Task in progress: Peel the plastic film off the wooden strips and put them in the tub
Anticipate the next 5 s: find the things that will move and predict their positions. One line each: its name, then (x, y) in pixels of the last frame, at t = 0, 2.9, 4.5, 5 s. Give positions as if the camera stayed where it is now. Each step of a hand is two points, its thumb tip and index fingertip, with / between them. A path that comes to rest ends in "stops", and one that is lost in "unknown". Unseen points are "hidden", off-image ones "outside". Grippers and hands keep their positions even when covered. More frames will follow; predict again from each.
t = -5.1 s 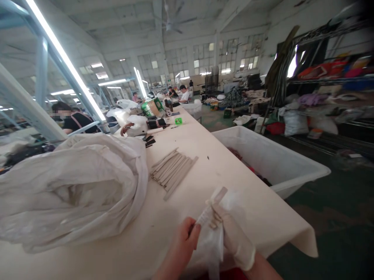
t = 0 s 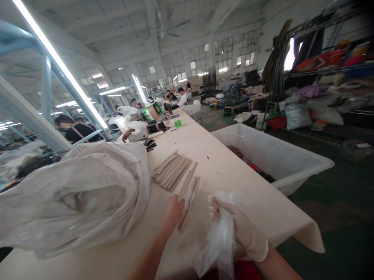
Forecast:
bunch of beige wooden strips: hidden (193, 200) (197, 181) (193, 179)
bunch of clear plastic film: (221, 233) (218, 217) (214, 241) (219, 243)
right hand: (216, 201)/(213, 199) (207, 197)/(199, 203) (200, 231)/(199, 235) (207, 222)/(208, 227)

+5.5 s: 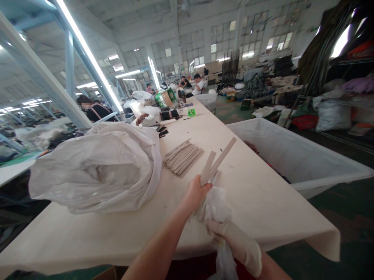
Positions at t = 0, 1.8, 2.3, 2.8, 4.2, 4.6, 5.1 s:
bunch of beige wooden strips: (211, 169) (198, 192) (204, 193) (204, 196) (208, 183) (217, 186) (199, 167)
bunch of clear plastic film: (220, 224) (225, 210) (226, 212) hidden (228, 217) (226, 229) (222, 224)
left hand: (210, 184)/(206, 183) (202, 206)/(200, 210) (204, 207)/(202, 213) (207, 212)/(204, 218) (208, 192)/(208, 196) (217, 205)/(215, 200) (208, 180)/(205, 184)
right hand: (206, 218)/(209, 226) (217, 187)/(213, 195) (213, 190)/(210, 194) unknown

